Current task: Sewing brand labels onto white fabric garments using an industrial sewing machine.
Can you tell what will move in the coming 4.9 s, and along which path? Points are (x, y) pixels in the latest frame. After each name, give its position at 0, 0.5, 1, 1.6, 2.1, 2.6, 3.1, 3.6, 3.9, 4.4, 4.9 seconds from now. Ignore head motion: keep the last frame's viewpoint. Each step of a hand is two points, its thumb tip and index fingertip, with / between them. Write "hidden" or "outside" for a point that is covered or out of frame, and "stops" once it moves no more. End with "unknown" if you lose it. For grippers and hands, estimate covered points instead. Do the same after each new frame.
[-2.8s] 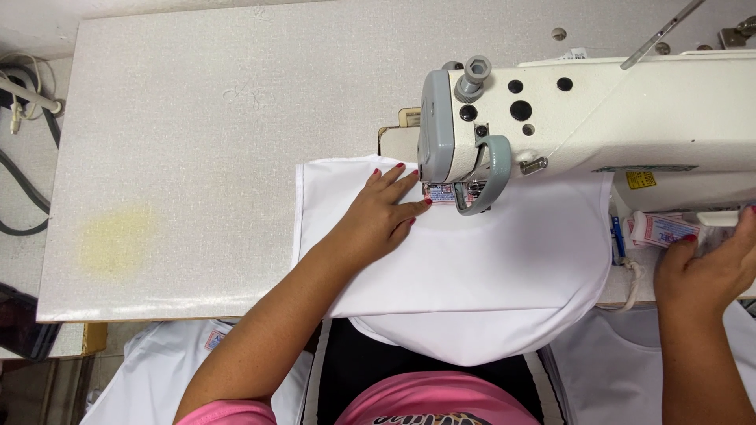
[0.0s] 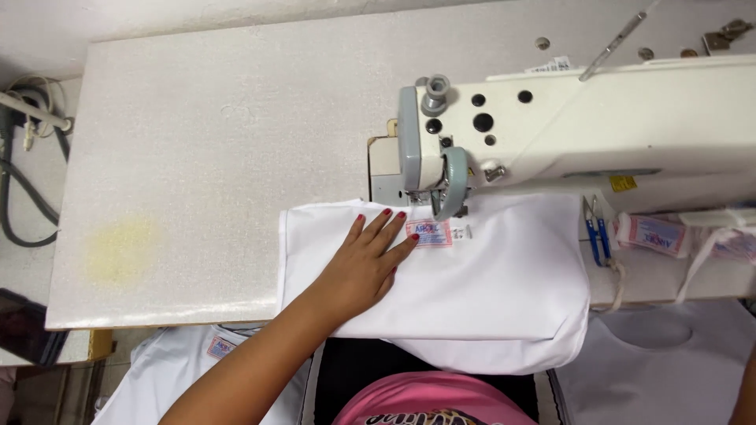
white garment with brand label: (439, 279) (428, 296) (423, 295) (408, 305) (409, 303) (409, 307) (411, 302) (406, 309) stops
blue-handled thread snips: (597, 233) (590, 223) (588, 226) (485, 246) (406, 262) (387, 263) (411, 272) (433, 281) (429, 283) (429, 281) (404, 273)
left hand: (391, 269)/(414, 241) (390, 267)/(405, 246) (401, 230)/(400, 237) (401, 228)/(400, 232) (400, 225)/(398, 233) (399, 230)/(396, 236) (396, 229)/(398, 231) (400, 235)/(402, 238) (405, 242)/(408, 246) (402, 235)/(404, 239) (382, 213)/(379, 219)

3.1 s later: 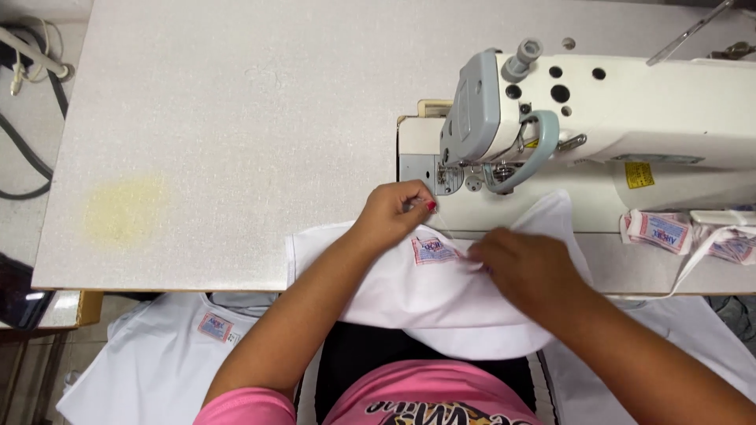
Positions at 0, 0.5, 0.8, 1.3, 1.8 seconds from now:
blue-handled thread snips: (446, 249) (467, 260) (465, 261) (470, 256) (443, 247)
left hand: (432, 207)/(434, 209) (440, 212)/(441, 215) (446, 218)/(447, 223) (441, 212)/(442, 216) (422, 189)/(419, 194)
right hand: (479, 267)/(472, 248) (467, 269)/(467, 261) (464, 269)/(463, 263) (468, 257)/(469, 247) (439, 262)/(435, 251)

